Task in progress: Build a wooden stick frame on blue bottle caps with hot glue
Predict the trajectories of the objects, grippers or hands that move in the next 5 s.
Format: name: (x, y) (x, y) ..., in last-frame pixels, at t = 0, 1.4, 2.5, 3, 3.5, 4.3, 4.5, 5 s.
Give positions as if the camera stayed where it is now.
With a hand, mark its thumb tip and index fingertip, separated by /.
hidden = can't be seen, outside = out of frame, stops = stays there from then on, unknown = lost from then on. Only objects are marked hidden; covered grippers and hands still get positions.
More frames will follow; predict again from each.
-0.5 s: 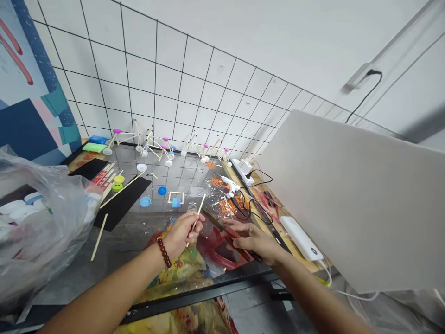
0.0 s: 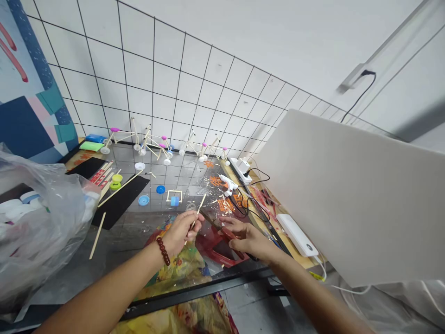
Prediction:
right hand: (227, 247)/(220, 240) (229, 247)/(215, 228) (235, 250)/(215, 223) (233, 249)/(215, 224) (230, 249)/(213, 228) (231, 251)/(213, 233) (232, 253)/(212, 232) (232, 250)/(214, 225)

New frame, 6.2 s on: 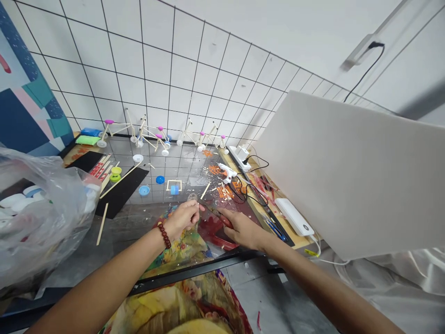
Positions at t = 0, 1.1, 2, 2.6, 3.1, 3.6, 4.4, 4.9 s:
red-handled pliers: (220, 216) (220, 216) (208, 203) (207, 202) (208, 200) (209, 193) (219, 214) (214, 207)
wooden stick: (199, 203) (199, 204) (189, 195) (189, 198) (192, 196) (193, 191) (202, 211) (186, 190)
left hand: (202, 207)/(203, 210) (199, 209)/(202, 213) (189, 201)/(191, 205) (190, 198)/(193, 202) (192, 199)/(194, 204) (195, 195)/(195, 202) (204, 202)/(204, 208) (193, 190)/(190, 186)
right hand: (227, 229)/(215, 217) (224, 221)/(217, 216) (212, 207)/(208, 201) (212, 205)/(209, 201) (214, 206)/(210, 199) (220, 199)/(212, 188) (230, 220)/(212, 214) (221, 219)/(211, 203)

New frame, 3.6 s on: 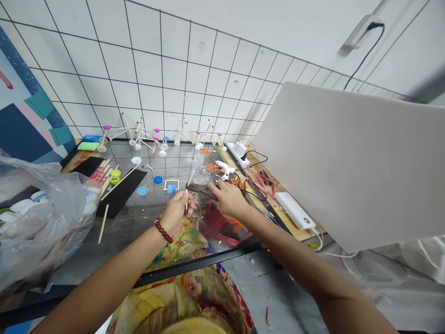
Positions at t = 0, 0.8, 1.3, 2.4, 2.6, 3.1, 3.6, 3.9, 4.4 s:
red-handled pliers: (206, 190) (216, 211) (210, 204) (208, 181) (204, 177) (201, 184) (204, 184) (201, 187) (204, 184)
wooden stick: (188, 189) (197, 207) (181, 188) (188, 195) (192, 195) (187, 198) (186, 194) stops
left hand: (190, 193)/(190, 199) (199, 199)/(199, 205) (187, 188)/(184, 185) (194, 194)/(194, 198) (197, 198)/(194, 203) (194, 198)/(191, 199) (194, 194)/(189, 191) (193, 193)/(190, 195) (194, 193)/(190, 197)
right hand: (216, 196)/(208, 186) (226, 216)/(208, 211) (218, 215)/(208, 200) (202, 191)/(208, 183) (195, 186)/(201, 179) (195, 194)/(199, 190) (194, 196)/(199, 188) (192, 196)/(198, 191) (196, 193)/(200, 188)

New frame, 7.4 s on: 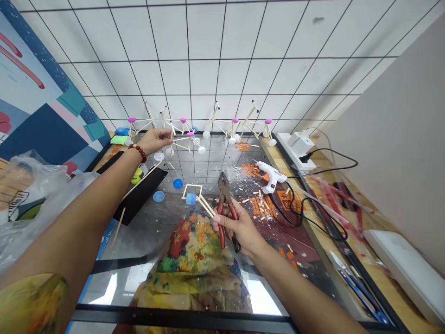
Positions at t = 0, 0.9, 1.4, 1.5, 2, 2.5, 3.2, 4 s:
red-handled pliers: (225, 201) (228, 201) (228, 202) (228, 201) (228, 202) (226, 202) (240, 198) (241, 211)
wooden stick: (207, 206) (211, 201) (210, 201) (210, 201) (210, 202) (210, 202) (222, 211) (223, 219)
stick bicycle model with white cap wheels: (184, 140) (197, 149) (196, 150) (195, 150) (196, 150) (192, 150) (191, 149) (191, 146)
left hand: (174, 141)/(173, 140) (193, 154)/(191, 151) (192, 157)/(190, 155) (192, 157)/(191, 154) (193, 158)/(191, 154) (184, 160)/(182, 154) (175, 154)/(171, 149) (187, 155)/(188, 155)
right hand: (214, 218)/(218, 204) (217, 214)/(222, 203) (216, 215)/(221, 202) (216, 215)/(221, 202) (216, 216)/(221, 203) (216, 216)/(221, 203) (234, 216)/(237, 209) (242, 223)/(245, 208)

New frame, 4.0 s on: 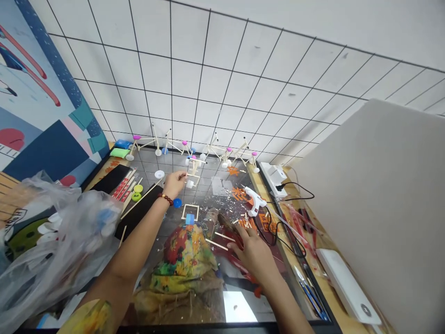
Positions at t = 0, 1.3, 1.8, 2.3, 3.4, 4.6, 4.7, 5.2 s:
red-handled pliers: (232, 231) hidden hidden hidden hidden hidden hidden (222, 229)
stick bicycle model with white cap wheels: (194, 171) (202, 169) (200, 174) (200, 174) (199, 176) (210, 179) (209, 180) (204, 178)
left hand: (189, 177)/(189, 176) (205, 186)/(202, 187) (202, 189)/(201, 188) (200, 191)/(201, 191) (198, 192)/(200, 192) (199, 191)/(201, 183) (194, 189)/(197, 180) (189, 193)/(193, 175)
right hand: (233, 242)/(235, 228) (203, 188)/(204, 185) (204, 192)/(205, 188) (204, 193)/(206, 188) (203, 195)/(205, 194) (200, 196)/(201, 192) (200, 196)/(200, 192) (202, 183)/(200, 182)

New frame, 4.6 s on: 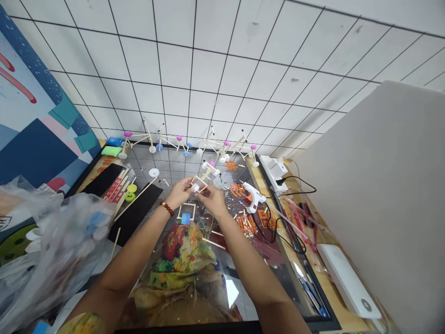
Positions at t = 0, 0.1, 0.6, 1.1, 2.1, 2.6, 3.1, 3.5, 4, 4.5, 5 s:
stick bicycle model with white cap wheels: (205, 176) (204, 177) (200, 175) stops
left hand: (195, 189)/(197, 180) (190, 187)/(192, 177) (185, 191)/(189, 172) (190, 191)/(187, 171) (184, 190)/(182, 172) (187, 188)/(186, 173) (188, 189)/(188, 174) (185, 187)/(183, 170) (188, 188)/(185, 180) (187, 193)/(186, 179) (189, 189)/(186, 174)
right hand: (196, 194)/(197, 190) (196, 194)/(196, 190) (197, 181)/(195, 179) (208, 184)/(210, 181) (200, 185)/(202, 184) (186, 184)/(187, 187) (214, 185)/(216, 176) (209, 186)/(211, 182) (210, 185)/(212, 182) (212, 185)/(214, 181) (212, 186)/(215, 177)

